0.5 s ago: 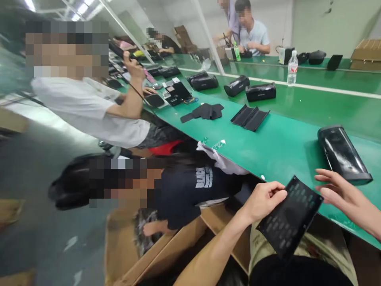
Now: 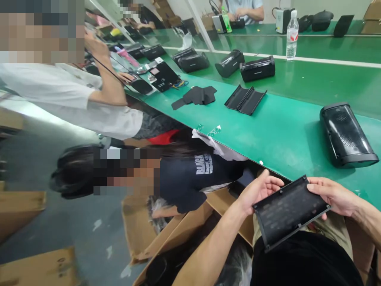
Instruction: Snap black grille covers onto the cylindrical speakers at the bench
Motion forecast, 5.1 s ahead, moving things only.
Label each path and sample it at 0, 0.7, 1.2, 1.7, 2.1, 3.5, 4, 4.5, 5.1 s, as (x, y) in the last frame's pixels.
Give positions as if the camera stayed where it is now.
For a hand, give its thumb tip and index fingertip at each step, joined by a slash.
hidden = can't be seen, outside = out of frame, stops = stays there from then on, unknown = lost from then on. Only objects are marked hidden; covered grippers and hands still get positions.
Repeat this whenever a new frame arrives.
black cylindrical speaker: (347, 135) (347, 135) (347, 135) (347, 135) (347, 135) (326, 136) (329, 137) (325, 137) (329, 153)
black curved grille cover: (291, 212) (290, 200) (288, 200) (288, 199) (288, 200) hidden (254, 193) (256, 193) (262, 188)
left hand: (270, 173)/(281, 188) (267, 202)/(268, 188) (267, 203)/(268, 188) (266, 202)/(268, 188) (253, 197)/(267, 191) unknown
right hand: (305, 189)/(296, 192) (306, 187)/(302, 185) (303, 183)/(298, 185) (304, 184)/(295, 180) (308, 177)/(304, 182) (328, 133)/(331, 134) (320, 129)/(325, 125) (314, 137)/(320, 121) (321, 150)/(328, 121)

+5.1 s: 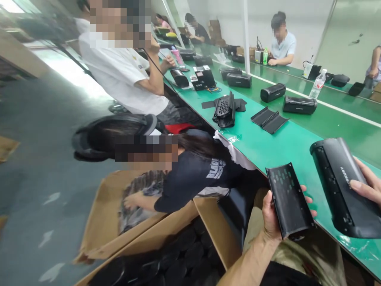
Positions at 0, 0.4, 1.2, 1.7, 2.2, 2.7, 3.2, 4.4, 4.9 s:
black cylindrical speaker: (345, 187) (352, 191) (352, 195) (353, 202) (353, 202) (352, 203) (354, 200) (325, 191) (326, 173)
black curved grille cover: (289, 200) (291, 201) (291, 200) (290, 209) (292, 209) (292, 210) (298, 200) (305, 198) (318, 177)
left hand: (270, 191)/(305, 190) (275, 191)/(301, 190) (281, 188)/(293, 195) (292, 200)/(287, 194) (295, 200)/(289, 195) (294, 201)/(289, 195) (280, 181)/(299, 182) (296, 180)/(309, 167) (307, 172)/(308, 161)
right hand: (345, 180)/(347, 158) (349, 187)/(356, 163) (350, 190)/(357, 170) (353, 196)/(357, 175) (352, 193)/(358, 175) (351, 190)/(357, 176) (357, 190)/(356, 170) (314, 189)/(317, 156) (331, 206)/(359, 177)

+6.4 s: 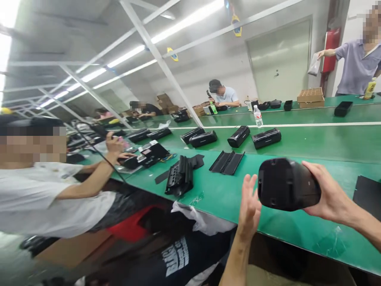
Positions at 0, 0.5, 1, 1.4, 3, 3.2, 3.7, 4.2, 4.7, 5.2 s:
black cylindrical speaker: (288, 184) (288, 193) (292, 196) (293, 193) (289, 212) (290, 199) hidden hidden hidden (314, 138)
black curved grille cover: hidden hidden hidden hidden (296, 205) (300, 190) hidden hidden hidden hidden
black curved grille cover: (233, 164) (233, 164) (233, 164) (233, 164) (233, 164) (233, 164) (233, 164) (234, 165) (264, 200) (283, 213)
left hand: (259, 207)/(254, 173) (268, 212)/(257, 182) (266, 214)/(255, 184) (265, 201)/(257, 180) (263, 205)/(266, 185) (262, 189)/(265, 178) (218, 173)/(219, 176) (227, 175)/(226, 179) (247, 218)/(249, 224) (274, 235)/(274, 232)
right hand: (303, 196)/(294, 165) (317, 206)/(312, 167) (320, 210)/(312, 173) (314, 195)/(309, 175) (320, 230)/(301, 188) (321, 218)/(302, 186) unknown

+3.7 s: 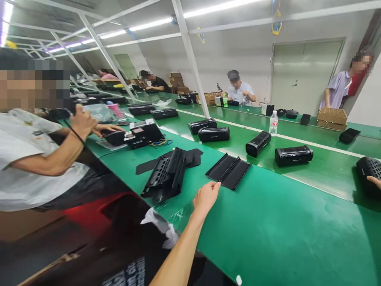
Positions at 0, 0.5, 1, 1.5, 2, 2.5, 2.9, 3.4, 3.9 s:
black curved grille cover: (236, 174) (239, 178) (278, 249) outside outside outside outside stops
left hand: (217, 182)/(217, 186) (227, 188)/(224, 192) (250, 276)/(250, 284) outside outside outside outside outside outside

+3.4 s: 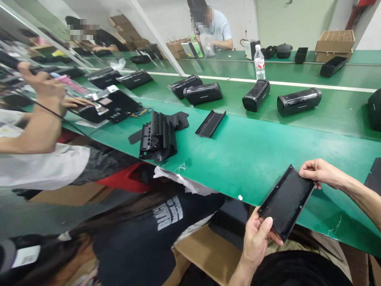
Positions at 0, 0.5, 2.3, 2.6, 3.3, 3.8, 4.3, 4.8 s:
black cylindrical speaker: (299, 102) (299, 102) (299, 102) (299, 119) (297, 199) (272, 216) (247, 229) (235, 212)
black curved grille cover: (287, 203) (286, 202) hidden hidden (254, 204) (267, 203) (272, 198) (270, 175)
right hand: (296, 177)/(303, 179) (295, 174)/(303, 178) (294, 121)/(293, 125) unknown

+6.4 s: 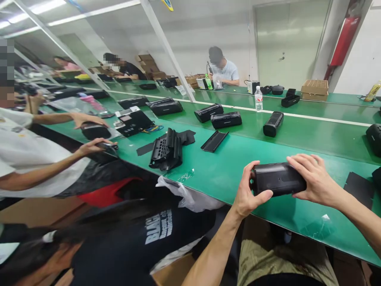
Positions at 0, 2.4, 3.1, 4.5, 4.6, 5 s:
black cylindrical speaker: (279, 179) (331, 133) (331, 133) hidden hidden hidden
black curved grille cover: (214, 141) (239, 160) (270, 198) (242, 203) (246, 196) (259, 192)
black cylindrical speaker: (273, 123) (273, 123) (273, 123) (307, 128) (310, 129) (300, 178)
left hand: (267, 192)/(255, 164) (234, 153)/(233, 161) (258, 202)/(259, 199) (226, 190)/(252, 186) (230, 187)/(256, 182) (241, 186)/(265, 175)
right hand: (296, 190)/(290, 158) (304, 150)/(303, 152) (288, 178)/(280, 180) unknown

